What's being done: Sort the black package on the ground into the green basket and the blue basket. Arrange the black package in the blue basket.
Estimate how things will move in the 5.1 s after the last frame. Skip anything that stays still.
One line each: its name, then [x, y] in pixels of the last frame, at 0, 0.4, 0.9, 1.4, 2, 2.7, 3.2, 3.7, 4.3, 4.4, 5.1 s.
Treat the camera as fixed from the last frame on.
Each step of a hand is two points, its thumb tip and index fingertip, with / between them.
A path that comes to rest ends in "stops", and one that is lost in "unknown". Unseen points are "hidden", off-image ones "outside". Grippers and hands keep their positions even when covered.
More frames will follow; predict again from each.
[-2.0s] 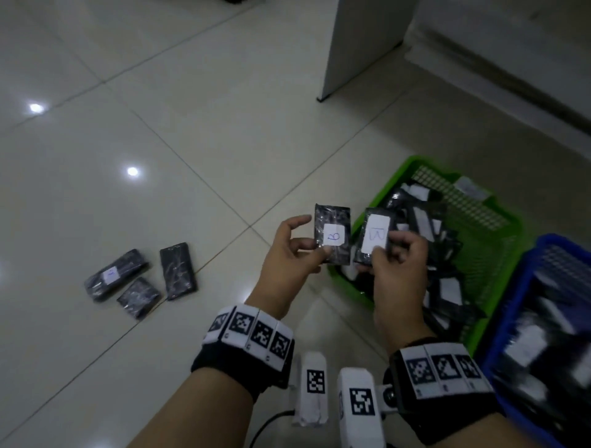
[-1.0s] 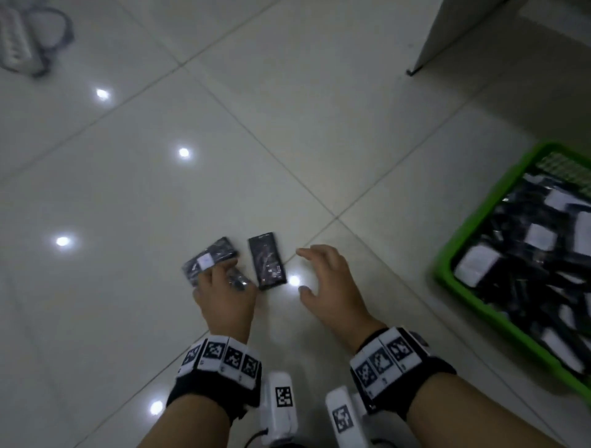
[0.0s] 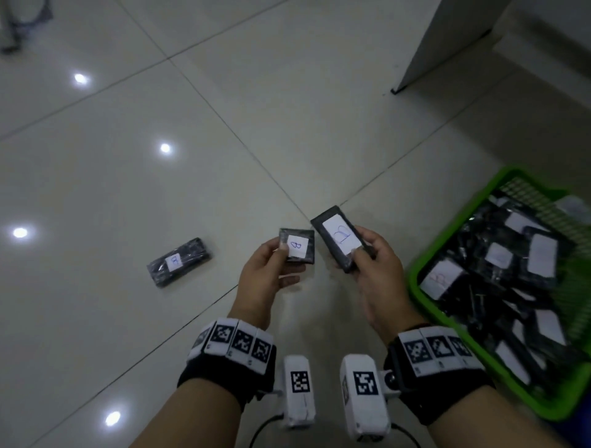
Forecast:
small square black package labelled B: [296, 246] [494, 265] [510, 265] outside stops
flat black package with long B label: [340, 237] [517, 246] [540, 246] [541, 254] stops
long black package with small B label: [178, 261] [178, 261] [178, 261] [178, 261] [233, 263] [541, 291] [575, 317] [529, 316] stops
left hand: [290, 246]/[294, 238] [475, 270]/[466, 234] [494, 272]/[480, 235] [228, 283]/[224, 263] [231, 285]/[228, 256] [472, 288]/[495, 256] [544, 303]/[568, 265] outside outside outside outside
right hand: [356, 251]/[358, 227] [540, 274]/[545, 253] [528, 285]/[545, 256] [289, 319]/[292, 273] [272, 302]/[284, 258] outside outside outside outside outside outside

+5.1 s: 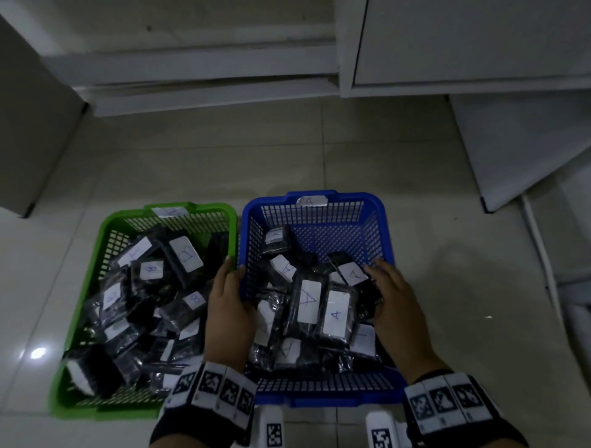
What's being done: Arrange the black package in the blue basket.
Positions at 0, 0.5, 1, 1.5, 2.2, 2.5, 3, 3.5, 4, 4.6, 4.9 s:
blue plastic basket: [319, 297] [313, 328] [314, 352] stops
black package with square A label: [351, 272] [351, 272] [341, 317] [330, 282] [330, 279] [333, 281] [329, 272] [332, 278] stops
black package labelled A: [284, 268] [284, 268] [284, 268] [282, 283] [280, 304] [279, 302] [280, 307] [274, 265] [252, 269] [252, 263] [251, 263]
left hand: [244, 303]/[244, 267] [236, 324]/[236, 293] [247, 310]/[255, 289] [291, 298]/[290, 280] [274, 290]/[282, 277] [267, 292]/[275, 267] [287, 308]/[276, 274] [252, 261]/[260, 245] [230, 276]/[229, 259] stops
right hand: [384, 301]/[368, 266] [383, 334]/[363, 303] [356, 326]/[349, 322] [331, 285]/[326, 280] [334, 279]/[327, 260] [349, 270]/[336, 268] [347, 281]/[326, 266] [317, 321]/[326, 315] [285, 315]/[296, 289] [316, 249]/[310, 241] [308, 257]/[294, 251]

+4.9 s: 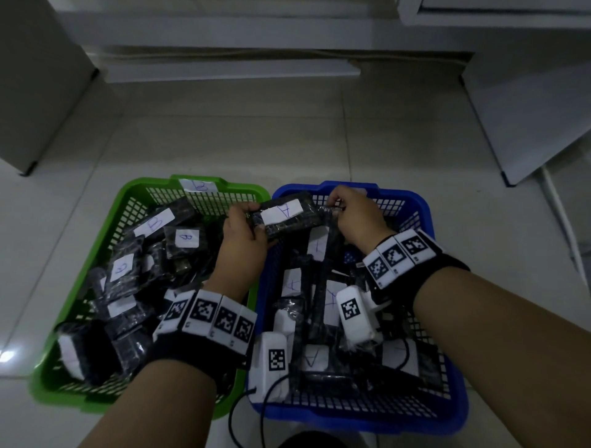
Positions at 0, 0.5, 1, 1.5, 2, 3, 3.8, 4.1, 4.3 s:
black package labelled A: [285, 213] [285, 215] [288, 216] [319, 219] [324, 228] [330, 231] [318, 212] [318, 217] [322, 218]
shiny black package with narrow A mark: hidden hidden hidden hidden hidden hidden [379, 273] [376, 271] [386, 258]
left hand: [260, 225]/[263, 207] [260, 226]/[262, 207] [261, 226]/[266, 207] [294, 218]/[302, 199] [318, 251]/[324, 233] [315, 229]/[313, 216] [310, 218]/[300, 200] [311, 235]/[307, 211] [311, 240]/[316, 211]
right hand: [341, 214]/[326, 208] [333, 248]/[318, 247] [328, 259]/[320, 256] [348, 235]/[336, 221] [377, 250]/[366, 237] [387, 224]/[386, 222] [361, 285]/[374, 260] [366, 284]/[370, 251] [382, 253]/[386, 226]

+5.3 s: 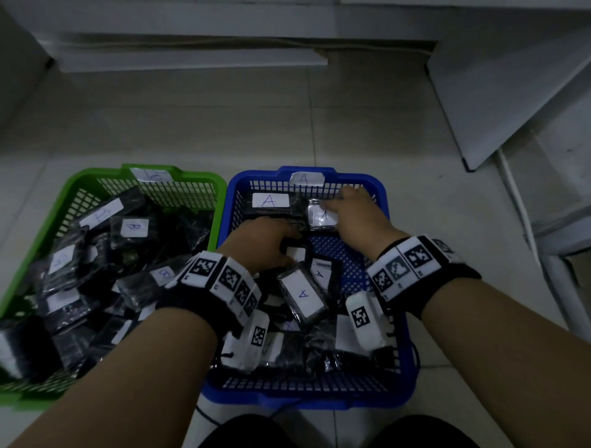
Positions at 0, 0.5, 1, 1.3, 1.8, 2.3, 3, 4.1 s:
long black package with large A label: [285, 292] [285, 292] [285, 292] [287, 271] [294, 259] hidden hidden hidden
black package with wide label and small A: [302, 294] [302, 294] [302, 294] [302, 294] [316, 299] [333, 262] [329, 249] [329, 249]
shiny black package with narrow A mark: [323, 214] [328, 223] [328, 223] [328, 223] [328, 223] [328, 223] [327, 226] [325, 220]
small black package labelled A: [321, 273] [314, 276] [342, 243] [331, 251] [329, 254] hidden hidden hidden
left hand: [294, 263]/[303, 237] [285, 285]/[285, 252] [287, 277]/[289, 257] [284, 238]/[277, 239] [279, 234]/[276, 225] [304, 250]/[304, 233] [330, 273]/[327, 278] [337, 288]/[344, 284]
right hand: [340, 223]/[320, 207] [316, 279]/[335, 261] [350, 245]/[367, 220] [352, 245]/[354, 226] [338, 286]/[334, 269] [355, 252]/[343, 229] [357, 235]/[339, 227] [350, 226]/[338, 202]

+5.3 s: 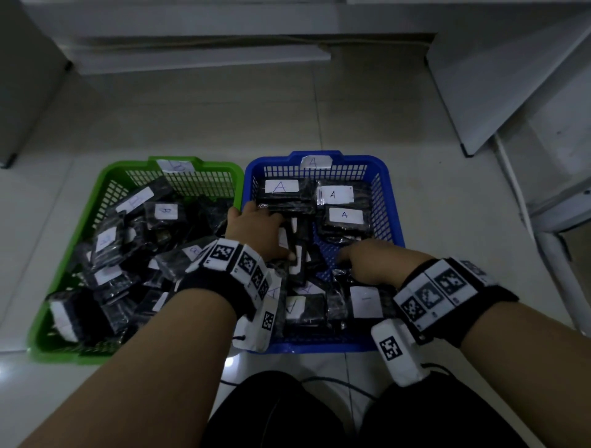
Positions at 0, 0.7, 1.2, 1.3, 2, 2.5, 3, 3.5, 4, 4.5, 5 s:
long black package with large A label: hidden hidden hidden hidden [289, 237] [289, 237] [292, 227] [289, 219] stops
thin black package labelled A: [296, 260] [294, 243] [293, 230] [293, 228] [287, 222] [284, 205] hidden hidden hidden hidden hidden
black package labelled A: hidden hidden hidden hidden [299, 260] [299, 260] [299, 260] [294, 260] [293, 257] [290, 252] [295, 250]
left hand: [295, 255]/[283, 219] [288, 248]/[283, 221] [276, 231]/[279, 217] [279, 232]/[278, 218] [270, 226]/[274, 208] [267, 224]/[275, 219] [282, 246]/[284, 245] [269, 241]/[294, 240] [267, 238]/[276, 233] [272, 237]/[275, 231] [280, 253]/[282, 256]
right hand: [353, 266]/[337, 262] [288, 259]/[294, 258] [284, 235]/[284, 225] [276, 244]/[280, 225] [299, 237]/[287, 215] [312, 225]/[299, 215] [314, 258]/[309, 248] [304, 258]/[303, 246] [309, 248]/[309, 254] [303, 244]/[314, 239] [311, 255]/[327, 255]

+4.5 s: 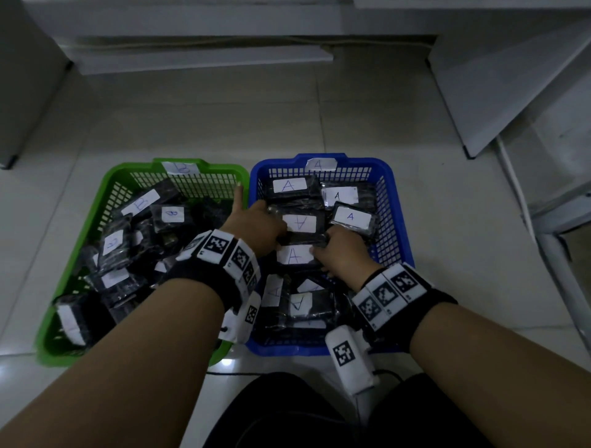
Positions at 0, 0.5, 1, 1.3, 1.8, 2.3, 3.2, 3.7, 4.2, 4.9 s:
long black package with large A label: [299, 223] [299, 223] [299, 223] [299, 223] [299, 223] [299, 223] [299, 223] [305, 210] [309, 221] [304, 222]
black package labelled A: [309, 285] [309, 285] [304, 290] [323, 253] [318, 260] [303, 247] [296, 254] [291, 230] hidden hidden
short black package labelled A: [307, 304] [307, 304] [307, 304] [307, 304] [307, 304] [307, 304] [310, 305] [337, 244] [366, 255] [372, 253]
left hand: [278, 239]/[281, 233] [286, 255]/[287, 258] [288, 273]/[283, 265] [293, 275]/[293, 269] [298, 270]/[293, 267] [272, 272]/[289, 270] [260, 291]/[274, 281] [287, 218]/[286, 216] [307, 259]/[314, 225] [328, 254]/[338, 258]
right hand: [309, 246]/[319, 240] [316, 257]/[332, 257] [310, 291]/[326, 289] [323, 240]/[320, 230] [316, 242]/[311, 232] [312, 261]/[309, 239] [329, 317]/[312, 281] [342, 258]/[343, 225] [384, 263]/[371, 237] [374, 260]/[367, 236]

